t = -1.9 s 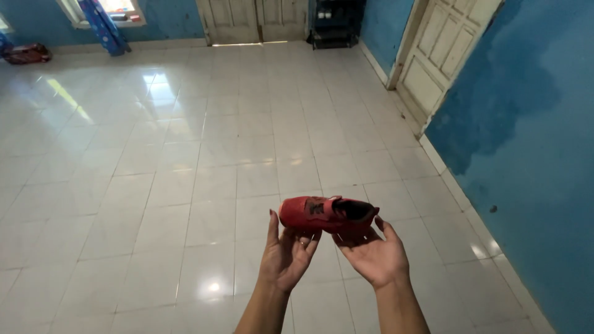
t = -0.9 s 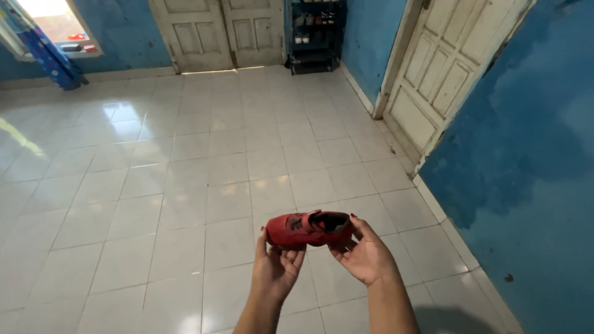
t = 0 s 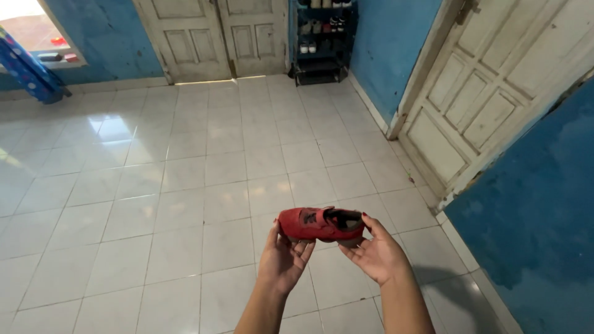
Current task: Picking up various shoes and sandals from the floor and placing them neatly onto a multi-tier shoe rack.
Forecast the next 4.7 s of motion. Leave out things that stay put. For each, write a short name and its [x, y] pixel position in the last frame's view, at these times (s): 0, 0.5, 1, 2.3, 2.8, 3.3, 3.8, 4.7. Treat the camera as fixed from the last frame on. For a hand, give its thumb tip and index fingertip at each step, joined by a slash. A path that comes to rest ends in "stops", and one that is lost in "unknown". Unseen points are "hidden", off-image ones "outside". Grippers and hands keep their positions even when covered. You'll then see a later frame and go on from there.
red shoe: [320, 225] [326, 180] [346, 129] [324, 65] [334, 44] [341, 35] [333, 21] [341, 13]
left hand: [275, 224]/[291, 220] [286, 177]/[301, 177] [312, 126]/[325, 126] [298, 58]/[309, 61] [312, 38]/[320, 40] [320, 31]/[327, 33] [315, 14]/[320, 17] [335, 3]/[337, 9]
right hand: [368, 218]/[354, 220] [365, 173]/[356, 177] [384, 123]/[371, 128] [352, 64]/[344, 70] [360, 44]/[352, 50] [363, 32]/[357, 38] [348, 17]/[344, 25] [349, 18]/[348, 25]

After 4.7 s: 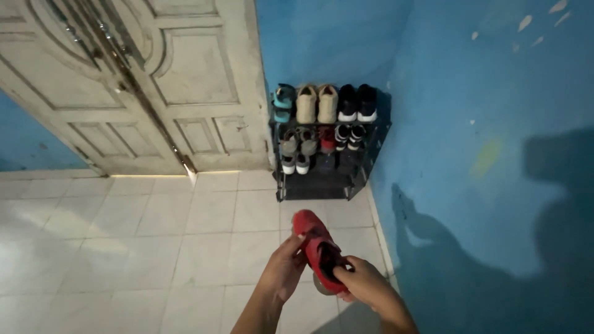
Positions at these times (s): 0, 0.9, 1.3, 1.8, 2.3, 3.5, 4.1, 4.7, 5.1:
red shoe: [318, 250] [337, 179] [330, 160] [325, 159] [322, 154] [340, 156] [336, 150] [328, 143] [329, 142]
left hand: [299, 236]/[309, 233] [335, 185]/[336, 195] [328, 169]/[330, 177] [324, 168]/[329, 173] [322, 163]/[324, 166] [328, 164]/[331, 166] [292, 176]/[296, 174] [282, 192]/[283, 192] [281, 195]/[283, 194]
right hand: [336, 269]/[336, 266] [339, 190]/[346, 197] [338, 170]/[335, 177] [333, 172]/[328, 179] [333, 169]/[329, 174] [349, 164]/[346, 171] [341, 156]/[340, 163] [335, 135]/[332, 140] [334, 133]/[333, 137]

